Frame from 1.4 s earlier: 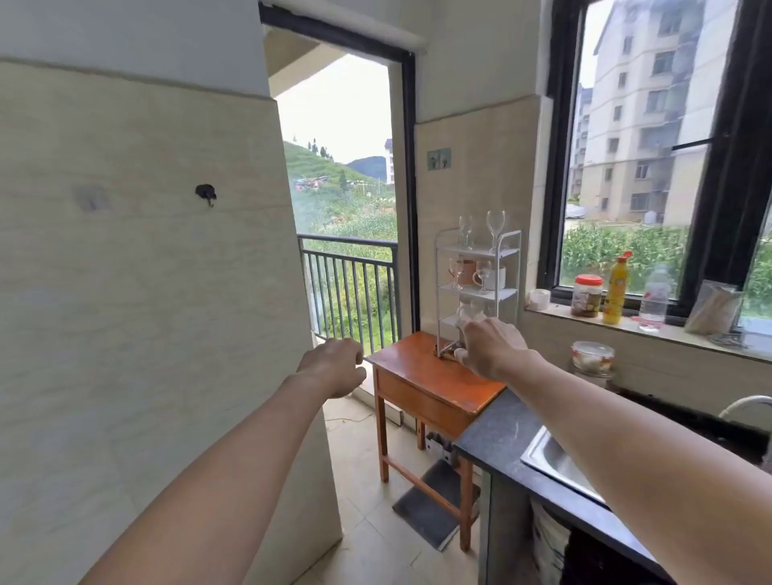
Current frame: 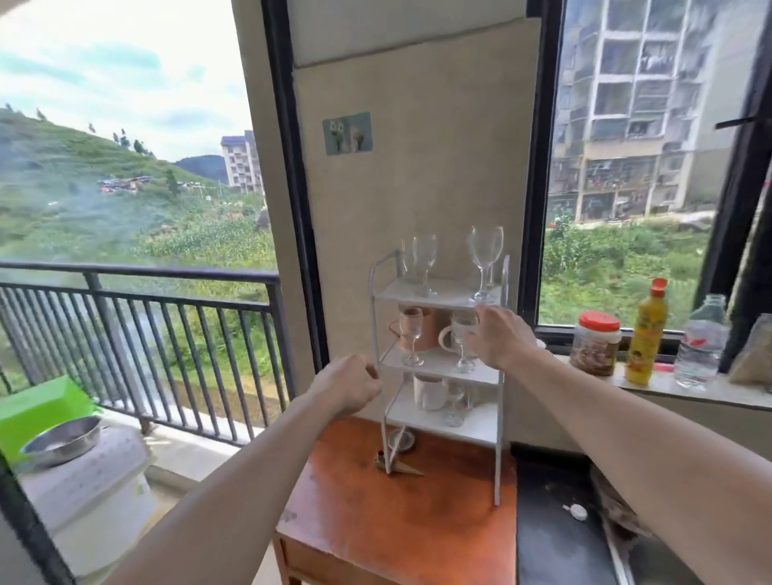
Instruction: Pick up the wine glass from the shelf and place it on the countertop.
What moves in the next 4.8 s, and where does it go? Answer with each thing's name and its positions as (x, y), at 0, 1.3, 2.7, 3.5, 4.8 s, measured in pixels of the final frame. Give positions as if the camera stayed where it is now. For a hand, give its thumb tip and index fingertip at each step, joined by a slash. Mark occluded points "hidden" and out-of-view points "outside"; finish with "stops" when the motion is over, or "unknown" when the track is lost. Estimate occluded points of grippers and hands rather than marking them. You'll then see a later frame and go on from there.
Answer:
large wine glass: (485, 256) (469, 257) hidden hidden hidden
left hand: (377, 382)/(378, 384) (423, 273)/(425, 271) unknown
right hand: (469, 330)/(477, 320) (469, 276)/(462, 279) unknown

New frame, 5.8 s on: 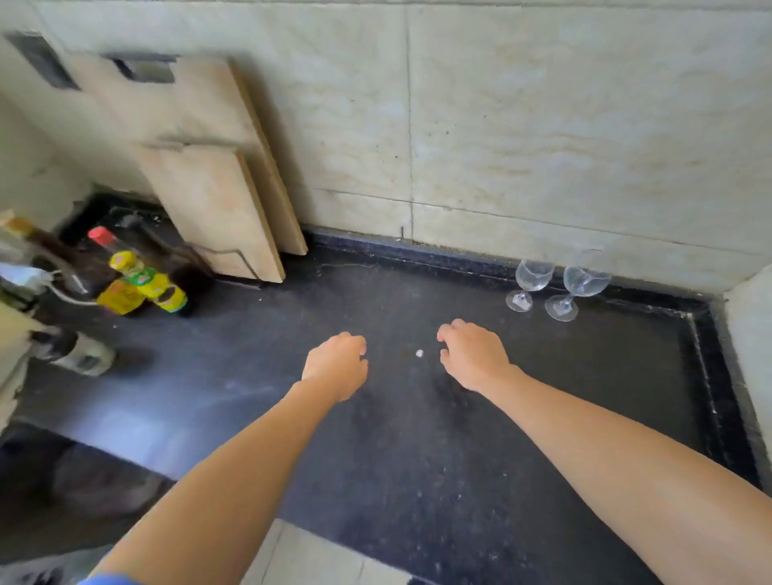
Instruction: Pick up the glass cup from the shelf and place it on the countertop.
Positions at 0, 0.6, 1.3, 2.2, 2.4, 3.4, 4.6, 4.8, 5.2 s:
left hand: (360, 354)/(361, 350) outside unknown
right hand: (446, 344)/(443, 336) outside unknown

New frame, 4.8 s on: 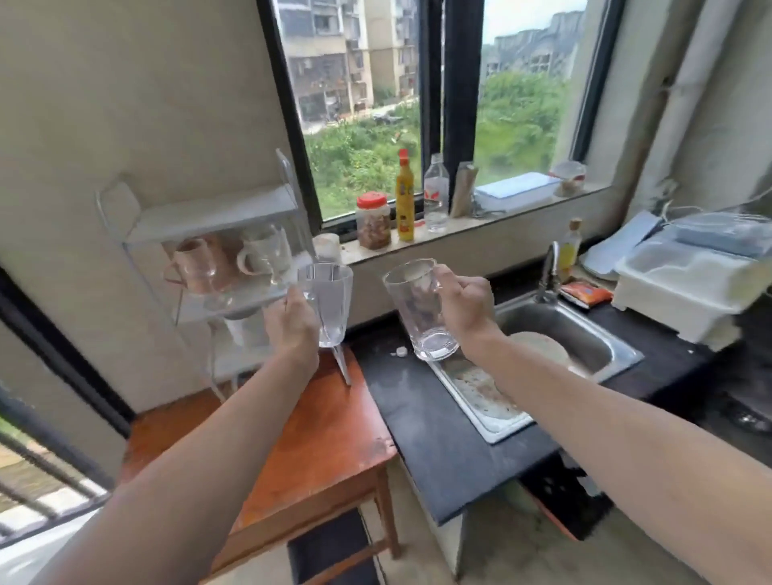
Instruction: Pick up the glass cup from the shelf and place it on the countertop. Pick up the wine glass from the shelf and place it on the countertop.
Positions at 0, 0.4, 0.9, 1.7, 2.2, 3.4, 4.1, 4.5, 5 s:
ribbed glass cup: (324, 303) (579, 346) outside outside outside outside outside stops
smooth clear glass cup: (422, 309) (727, 385) outside outside outside outside outside stops
left hand: (294, 283)/(318, 306) (573, 326)/(588, 350) outside outside outside outside outside outside outside
right hand: (435, 265)/(438, 309) (765, 344)/outside outside outside outside outside outside outside outside

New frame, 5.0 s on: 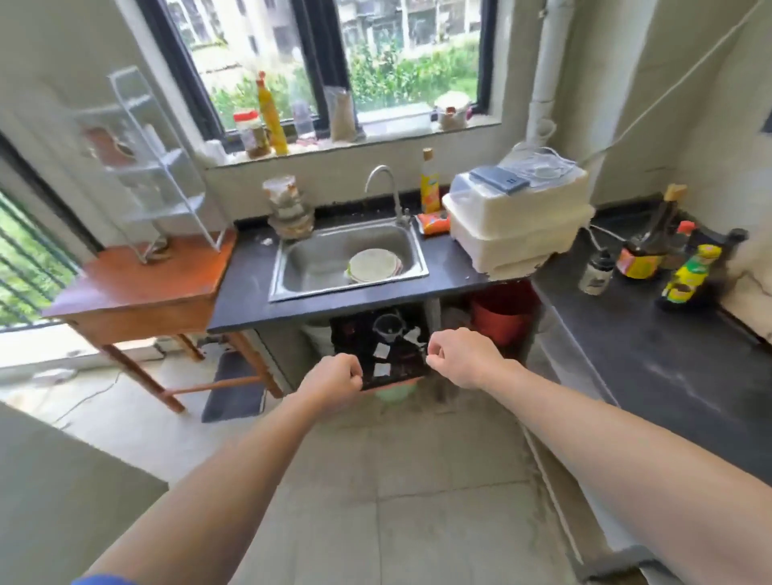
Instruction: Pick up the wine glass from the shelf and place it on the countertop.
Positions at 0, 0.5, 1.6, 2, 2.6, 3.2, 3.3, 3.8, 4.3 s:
small slender wine glass: hidden (79, 148) (79, 148) (79, 148) (84, 149) (123, 177) (143, 191) (270, 255) (448, 323)
small round wine glass: hidden (122, 143) (122, 143) (122, 143) (120, 145) (159, 188) (178, 207) (299, 312) (449, 409)
left hand: (354, 378)/(361, 382) (137, 353)/(146, 352) (47, 202)/(54, 204) (83, 167)/(76, 163) (92, 160)/(94, 169) (136, 193)/(133, 198) (156, 208)/(152, 214) (278, 277)/(272, 283) (443, 339)/(429, 341)
right hand: (426, 355)/(428, 356) (204, 303)/(212, 304) (102, 170)/(113, 162) (122, 155)/(137, 143) (124, 160)/(123, 161) (165, 207)/(160, 206) (184, 225)/(181, 223) (302, 334)/(305, 327) (451, 448)/(436, 439)

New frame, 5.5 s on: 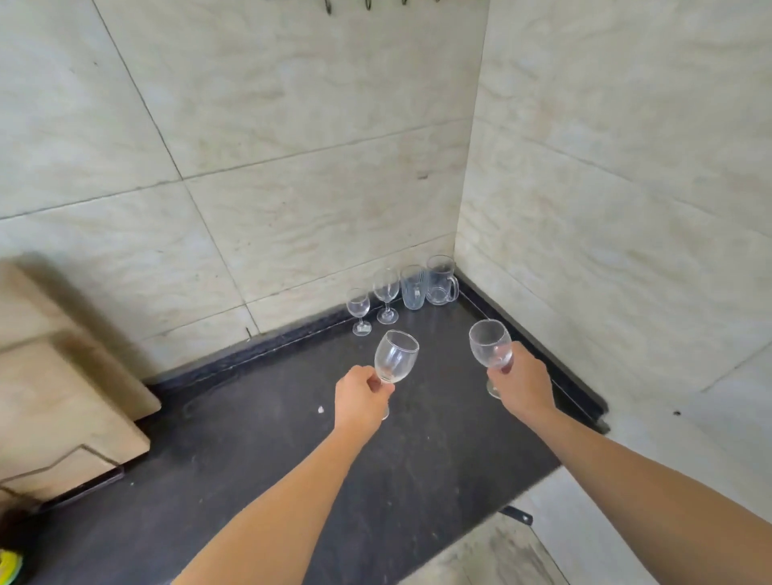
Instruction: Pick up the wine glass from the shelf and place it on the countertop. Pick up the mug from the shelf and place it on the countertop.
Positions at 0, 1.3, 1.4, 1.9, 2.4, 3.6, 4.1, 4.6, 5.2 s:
small slender wine glass: (394, 363) (423, 310) stops
small round wine glass: (491, 350) (462, 298) stops
left hand: (385, 385)/(378, 395) (421, 326)/(419, 324) (413, 336)/(411, 332) (309, 439)/(309, 442) unknown
right hand: (495, 369)/(500, 365) (460, 316)/(463, 310) (463, 322)/(466, 317) (361, 385)/(356, 381) outside unknown

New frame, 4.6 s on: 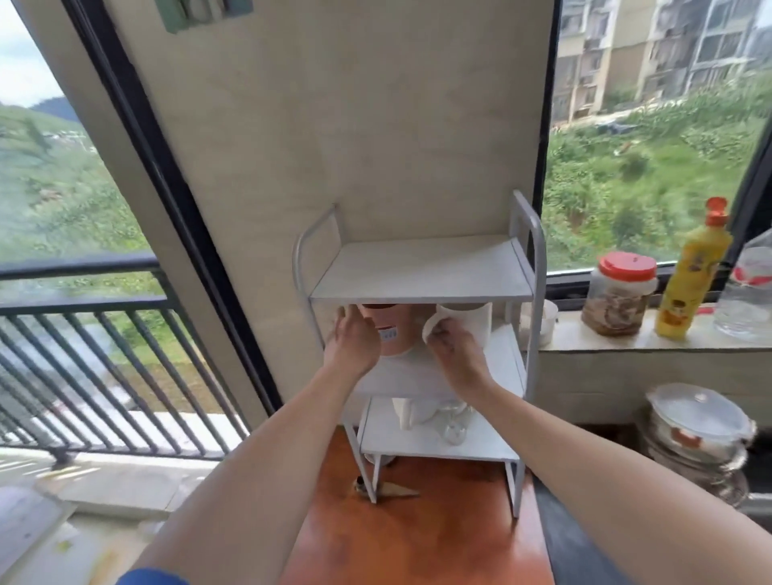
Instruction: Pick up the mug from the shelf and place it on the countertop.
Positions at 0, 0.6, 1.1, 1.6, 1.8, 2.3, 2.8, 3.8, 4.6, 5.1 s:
pink mug: (388, 327) (393, 335) (393, 364) (486, 559) outside hidden hidden hidden hidden hidden
white mug with cartoon print: (463, 324) (452, 339) (459, 369) outside outside hidden hidden hidden hidden hidden
left hand: (365, 322)/(359, 308) (376, 313)/(373, 323) (356, 343)/(364, 346) (442, 512)/(459, 536) outside unknown
right hand: (432, 336)/(427, 334) (466, 337)/(462, 360) (482, 361)/(487, 386) outside outside unknown

